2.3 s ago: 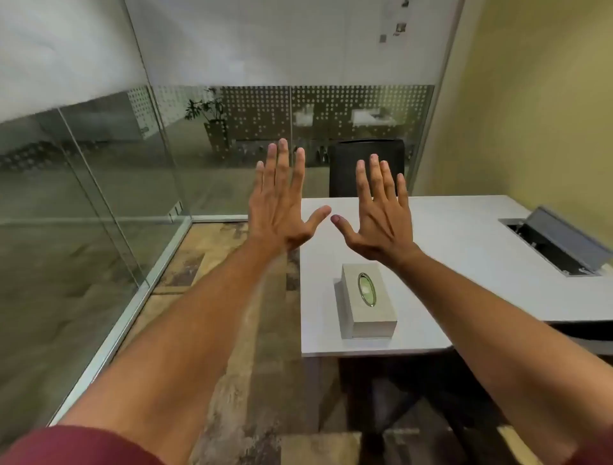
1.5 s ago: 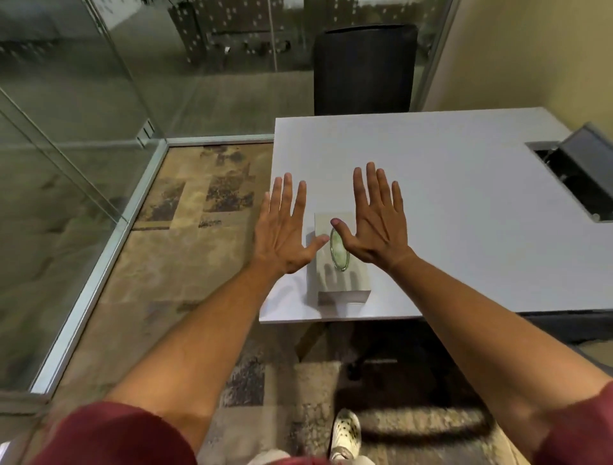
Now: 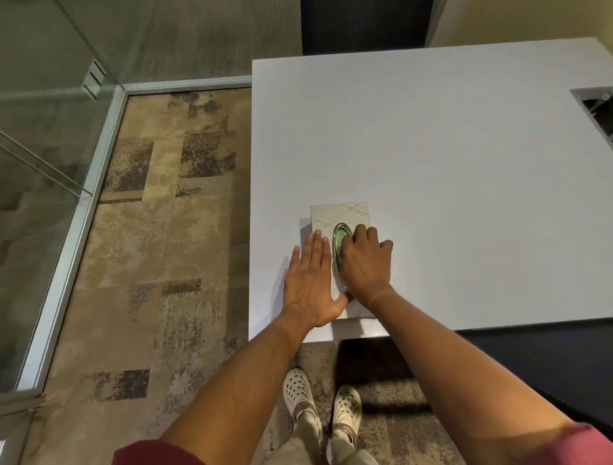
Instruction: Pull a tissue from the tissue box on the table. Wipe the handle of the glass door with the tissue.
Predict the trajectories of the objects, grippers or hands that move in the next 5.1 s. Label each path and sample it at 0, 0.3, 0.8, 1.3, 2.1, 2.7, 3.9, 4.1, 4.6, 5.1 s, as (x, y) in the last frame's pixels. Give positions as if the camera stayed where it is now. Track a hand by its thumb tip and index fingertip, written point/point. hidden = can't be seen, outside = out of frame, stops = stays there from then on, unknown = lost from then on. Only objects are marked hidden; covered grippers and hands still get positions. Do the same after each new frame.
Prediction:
white tissue: hidden (341, 254) (352, 236) (369, 208) (366, 218) (310, 204) hidden hidden hidden hidden
left hand: (354, 288)/(324, 235) (356, 287)/(324, 235) (357, 286)/(324, 236) (358, 287)/(324, 236) (347, 285)/(310, 230) (283, 280)/(212, 220) unknown
right hand: (359, 263)/(357, 261) (349, 250)/(355, 244) (376, 224)/(372, 220) (403, 199)/(393, 202) (366, 196)/(360, 188) (317, 238)/(305, 205) unknown

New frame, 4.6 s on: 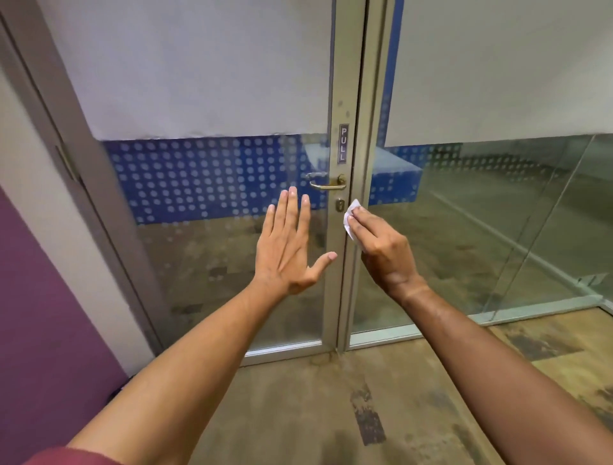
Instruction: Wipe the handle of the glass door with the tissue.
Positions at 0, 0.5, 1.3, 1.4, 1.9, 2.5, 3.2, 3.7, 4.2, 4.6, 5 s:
white tissue: (351, 220) (326, 192) (317, 179) (317, 179) (311, 182) (310, 184) (313, 184) (325, 187) (338, 186) (343, 185) (338, 181)
left hand: (334, 246)/(300, 195) (313, 214)/(286, 179) (301, 183)/(284, 158) (302, 184)/(286, 159) (304, 176)/(293, 152) (304, 170)/(293, 145) (308, 160)/(298, 140) stops
right hand: (356, 225)/(353, 213) (334, 191)/(327, 186) (323, 187)/(317, 175) (322, 187)/(318, 177) (316, 185)/(313, 182) (314, 194)/(313, 183) (317, 192)/(314, 184) (333, 191)/(329, 184) (348, 200)/(340, 185) (351, 196)/(343, 183) (343, 183)/(341, 182)

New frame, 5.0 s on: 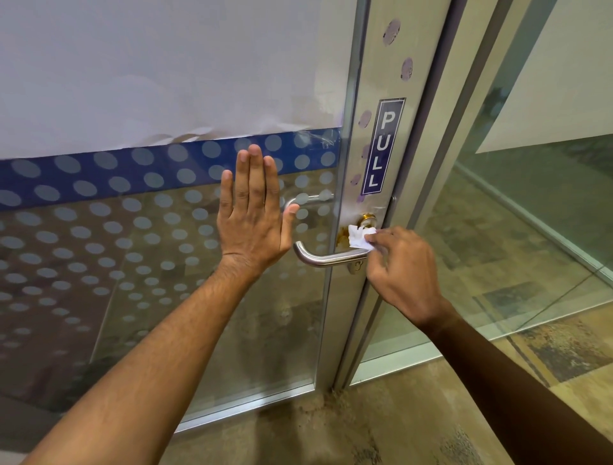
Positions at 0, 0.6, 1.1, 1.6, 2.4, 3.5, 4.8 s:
white tissue: (362, 237) (356, 235) (369, 232) (360, 232) (383, 223) (375, 225) (382, 230)
left hand: (293, 196)/(260, 154) (295, 196)/(262, 153) (294, 198)/(258, 150) (292, 196)/(255, 149) (296, 199)/(269, 147) (300, 202)/(274, 149) (300, 203)/(273, 150)
right hand: (374, 249)/(367, 237) (366, 231)/(361, 232) (365, 232)/(372, 228) (366, 230)/(364, 227) (397, 221)/(393, 206) (377, 219)/(375, 207) (384, 223)/(384, 221)

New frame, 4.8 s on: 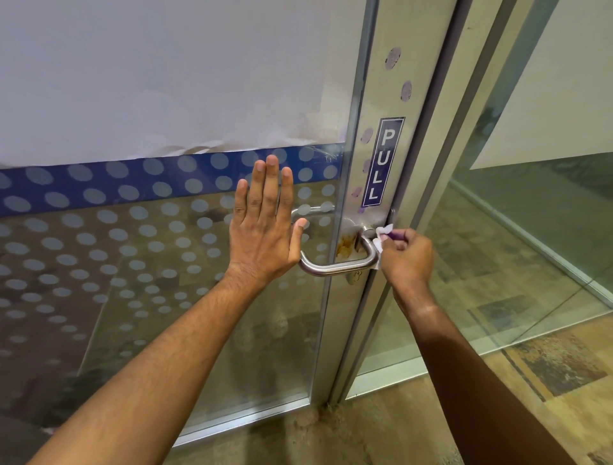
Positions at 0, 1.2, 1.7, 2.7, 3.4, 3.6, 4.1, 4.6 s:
white tissue: (381, 241) (363, 228) (375, 231) (360, 253) (376, 240) (378, 230) (355, 256) (348, 257)
right hand: (383, 234)/(383, 232) (363, 233)/(366, 224) (376, 229)/(378, 220) (364, 251)/(363, 246) (376, 245)/(380, 234) (377, 244)/(376, 230) (361, 269)/(360, 251) (347, 277)/(351, 260)

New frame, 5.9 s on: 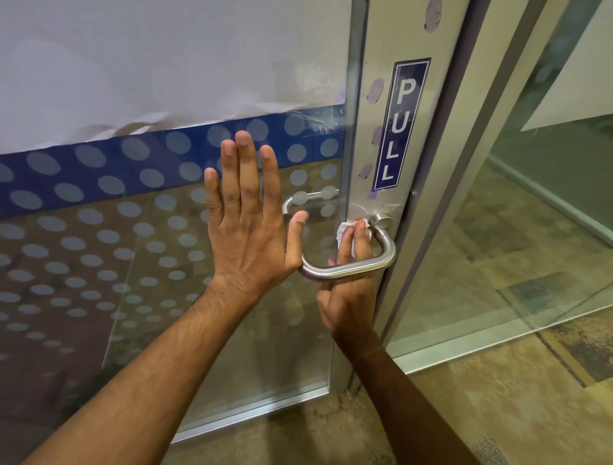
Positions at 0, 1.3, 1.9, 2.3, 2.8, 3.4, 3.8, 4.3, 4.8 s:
white tissue: (349, 233) (352, 254) (376, 227) (360, 236) (370, 220) (381, 202) (366, 227) (370, 224) (370, 223)
right hand: (331, 263)/(350, 228) (362, 280)/(353, 260) (398, 232)/(386, 214) (365, 239)/(368, 235) (382, 241)/(384, 227) (375, 247)/(376, 233) (391, 239)/(389, 230) (396, 245)/(380, 227) (393, 247)/(379, 230)

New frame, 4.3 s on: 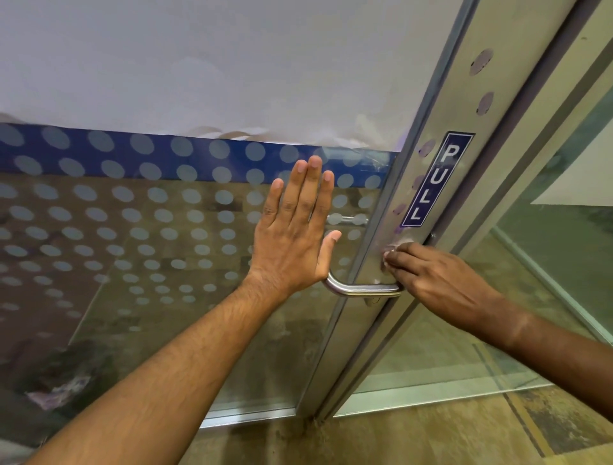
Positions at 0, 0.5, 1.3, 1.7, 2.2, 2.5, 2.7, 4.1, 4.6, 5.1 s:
white tissue: (388, 254) (389, 254) (434, 287) (404, 270) (386, 298) (381, 294) (374, 280) (373, 278) (411, 264) (412, 259)
right hand: (408, 278)/(396, 259) (405, 279)/(396, 262) (439, 294)/(440, 269) (415, 285)/(404, 257) (390, 303)/(387, 292) (378, 301)/(376, 302) (375, 297)/(381, 287) (372, 290)/(370, 288) (399, 280)/(417, 263) (401, 273)/(408, 257)

